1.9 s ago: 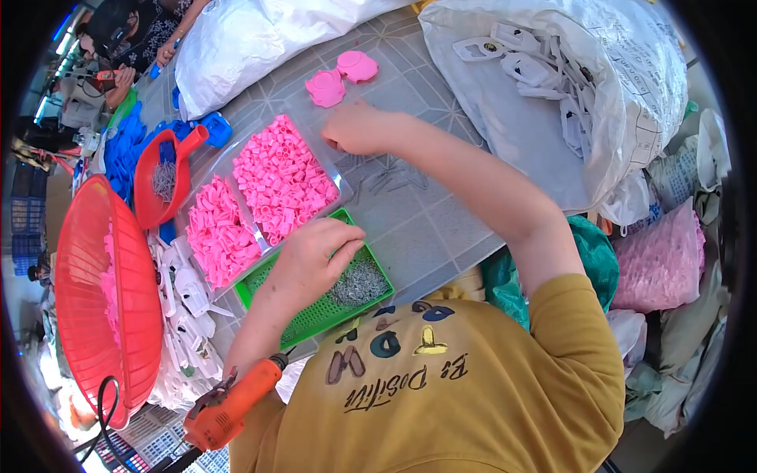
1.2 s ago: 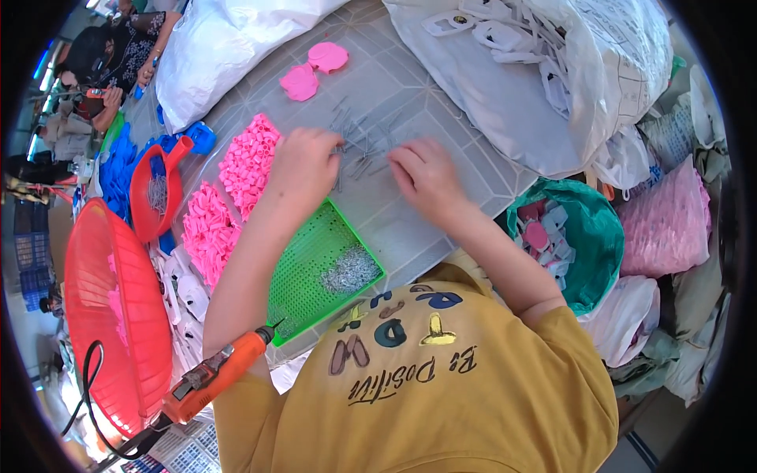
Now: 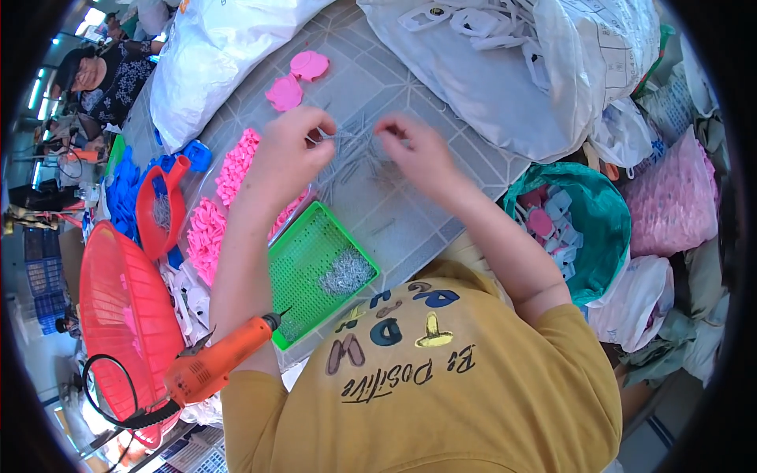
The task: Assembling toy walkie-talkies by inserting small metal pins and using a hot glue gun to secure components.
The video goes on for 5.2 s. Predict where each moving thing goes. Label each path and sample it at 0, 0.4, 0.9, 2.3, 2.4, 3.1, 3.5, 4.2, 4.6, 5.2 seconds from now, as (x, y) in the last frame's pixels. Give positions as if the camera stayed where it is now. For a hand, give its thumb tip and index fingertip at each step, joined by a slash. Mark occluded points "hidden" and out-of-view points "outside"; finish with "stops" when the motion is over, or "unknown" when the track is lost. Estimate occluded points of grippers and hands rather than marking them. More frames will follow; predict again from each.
bunch of thin metal pins: (352, 149) (358, 149) (351, 146) (356, 157) (358, 160) (345, 151) (359, 158) (313, 80) (340, 154) (340, 154)
left hand: (323, 146)/(325, 131) (332, 172)/(340, 156) (324, 148)/(334, 129) (329, 171)/(330, 157) (331, 169)/(332, 155) (325, 170)/(321, 112) (342, 183)/(350, 128) (301, 88)/(299, 70) (279, 132)/(281, 113) (297, 149)/(290, 125)
right hand: (383, 141)/(378, 130) (391, 157)/(388, 145) (405, 118)/(394, 101) (386, 162)/(381, 152) (383, 166)/(376, 156) (409, 155)/(404, 103) (387, 172)/(371, 128) (321, 96)/(319, 70) (393, 109)/(383, 84) (440, 152)/(431, 143)

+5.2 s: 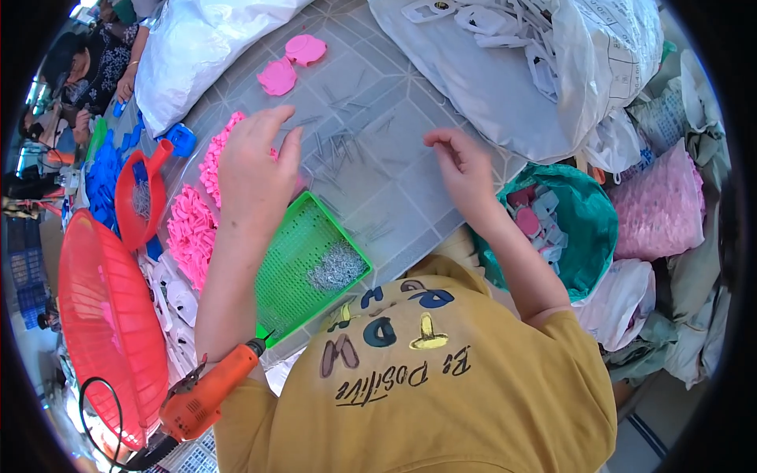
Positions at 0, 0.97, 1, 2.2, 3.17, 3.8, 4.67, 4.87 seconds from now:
left hand: (292, 134)/(286, 109) (297, 214)/(296, 202) (302, 214)/(302, 203) (133, 191)/(131, 182) (144, 286)/(127, 275) (151, 297)/(143, 293) (148, 303)/(139, 305) (131, 289)/(123, 295)
right hand: (439, 146)/(431, 136) (387, 222)/(375, 213) (387, 217)/(375, 207) (424, 191)/(421, 178) (419, 191)/(414, 172) (419, 196)/(411, 184) (413, 195)/(405, 192) (414, 195)/(406, 192)

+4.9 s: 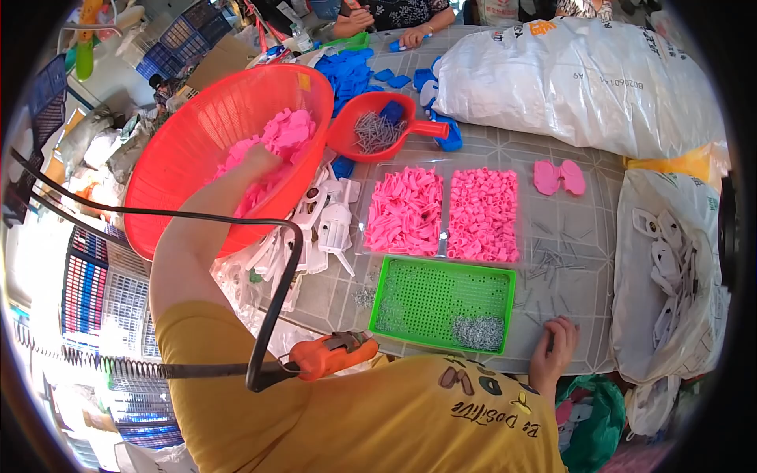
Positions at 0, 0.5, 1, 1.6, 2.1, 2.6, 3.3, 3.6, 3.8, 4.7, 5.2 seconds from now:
handful of pink plastic covers: (267, 166) (395, 75) (536, 169) (540, 185) stops
left hand: (280, 161)/(265, 154) (400, 108)/(415, 68) (536, 164)/(563, 134) (228, 215)/(242, 188) (254, 203)/(265, 173) (258, 206)/(264, 166) (255, 184)/(241, 188) (249, 151)/(243, 155) (265, 159)/(256, 161) (272, 177)/(273, 185) (264, 179)/(265, 181)

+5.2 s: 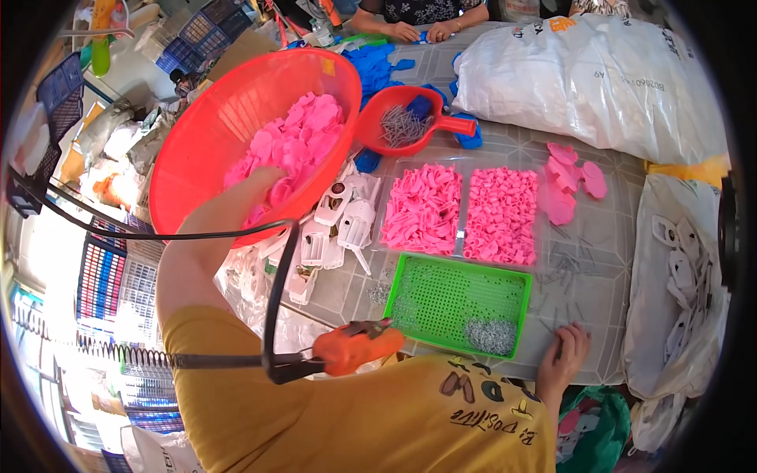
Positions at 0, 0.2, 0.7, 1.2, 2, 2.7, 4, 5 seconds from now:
handful of pink plastic covers: hidden (275, 177) (268, 133) (540, 136) (566, 170) stops
white walkie-talkie back shell: hidden hidden hidden hidden hidden hidden (626, 332) (651, 327)
white walkie-talkie front shell: hidden hidden hidden hidden hidden hidden (610, 318) (578, 334)
left hand: (287, 173)/(289, 174) (282, 168)/(283, 166) (268, 117)/(268, 111) (542, 135)/(543, 105) (564, 190)/(593, 161) (529, 330)/(545, 318) (554, 327)/(566, 314) (567, 350)/(577, 328)
right hand: (561, 340)/(562, 334) (561, 341)/(561, 334) (562, 343)/(563, 336) (558, 340)/(561, 334) (626, 314)/(637, 308) (669, 285)/(665, 288) (611, 357)/(627, 318) (669, 344)/(652, 303)

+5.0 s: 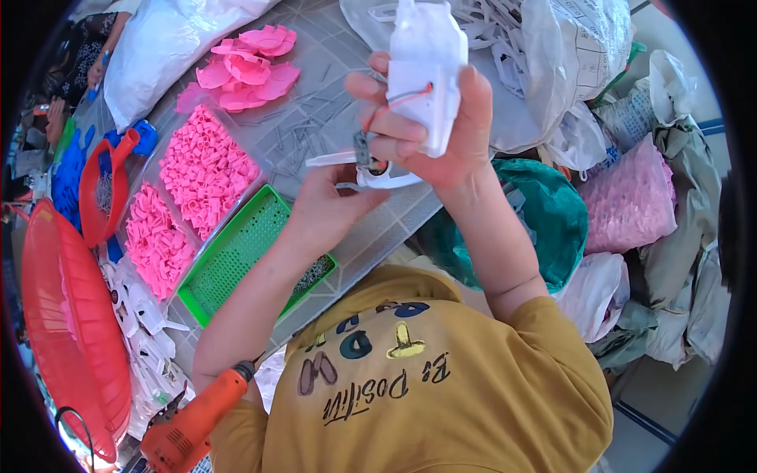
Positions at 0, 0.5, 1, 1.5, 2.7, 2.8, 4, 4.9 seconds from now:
white walkie-talkie back shell: (425, 78) (400, 94) (411, 106) (379, 139) (382, 158) (382, 157) (385, 154) (367, 164)
white walkie-talkie front shell: (376, 173) (309, 176) (307, 176) (329, 203) (335, 166) (334, 167) (327, 201) (335, 215)
small wired circuit board: (364, 149) (348, 157) (354, 154) (345, 125) (371, 162) (371, 161) (379, 170) (360, 158)
left hand: (380, 198)/(369, 169) (313, 154)/(303, 148) (336, 192)/(340, 159) (338, 206)/(343, 136) (341, 190)/(325, 138) (342, 192)/(325, 136) (340, 180)/(331, 156) (332, 171)/(330, 152)
right hand: (483, 67)/(388, 58) (430, 75)/(376, 80) (413, 109)/(388, 85) (385, 151)/(361, 122) (382, 172)/(383, 113) (383, 173)/(382, 112) (390, 178)/(385, 121) (370, 163)/(368, 116)

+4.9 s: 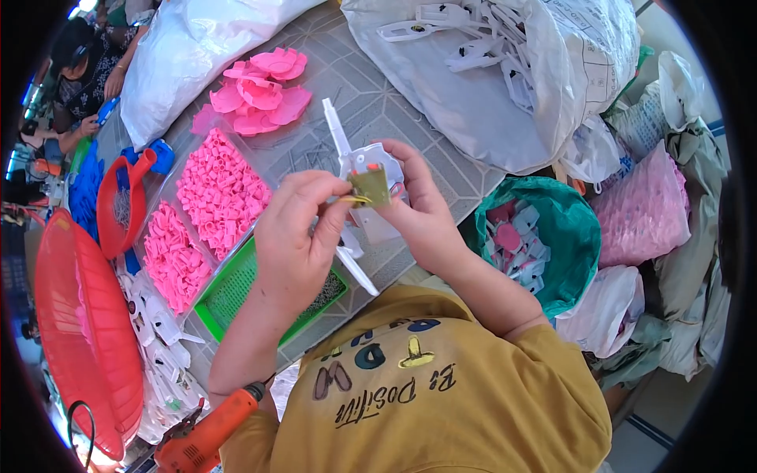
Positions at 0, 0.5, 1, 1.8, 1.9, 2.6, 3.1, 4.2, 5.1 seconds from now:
white walkie-talkie back shell: (376, 192) (365, 198) (370, 204) (378, 207) (379, 207) (378, 210) (378, 210) (372, 219) (370, 222)
white walkie-talkie front shell: (344, 242) (343, 248) (352, 243) (348, 226) (348, 226) (348, 230) (349, 231) (340, 239) (344, 238)
right hand: (379, 191)/(378, 143) (378, 196)/(366, 148) (379, 186)/(366, 163) (381, 178)/(368, 163) (382, 179)/(369, 164) (380, 180)/(368, 168) (380, 179)/(368, 160) (376, 186)/(356, 168) (369, 195)/(350, 179)

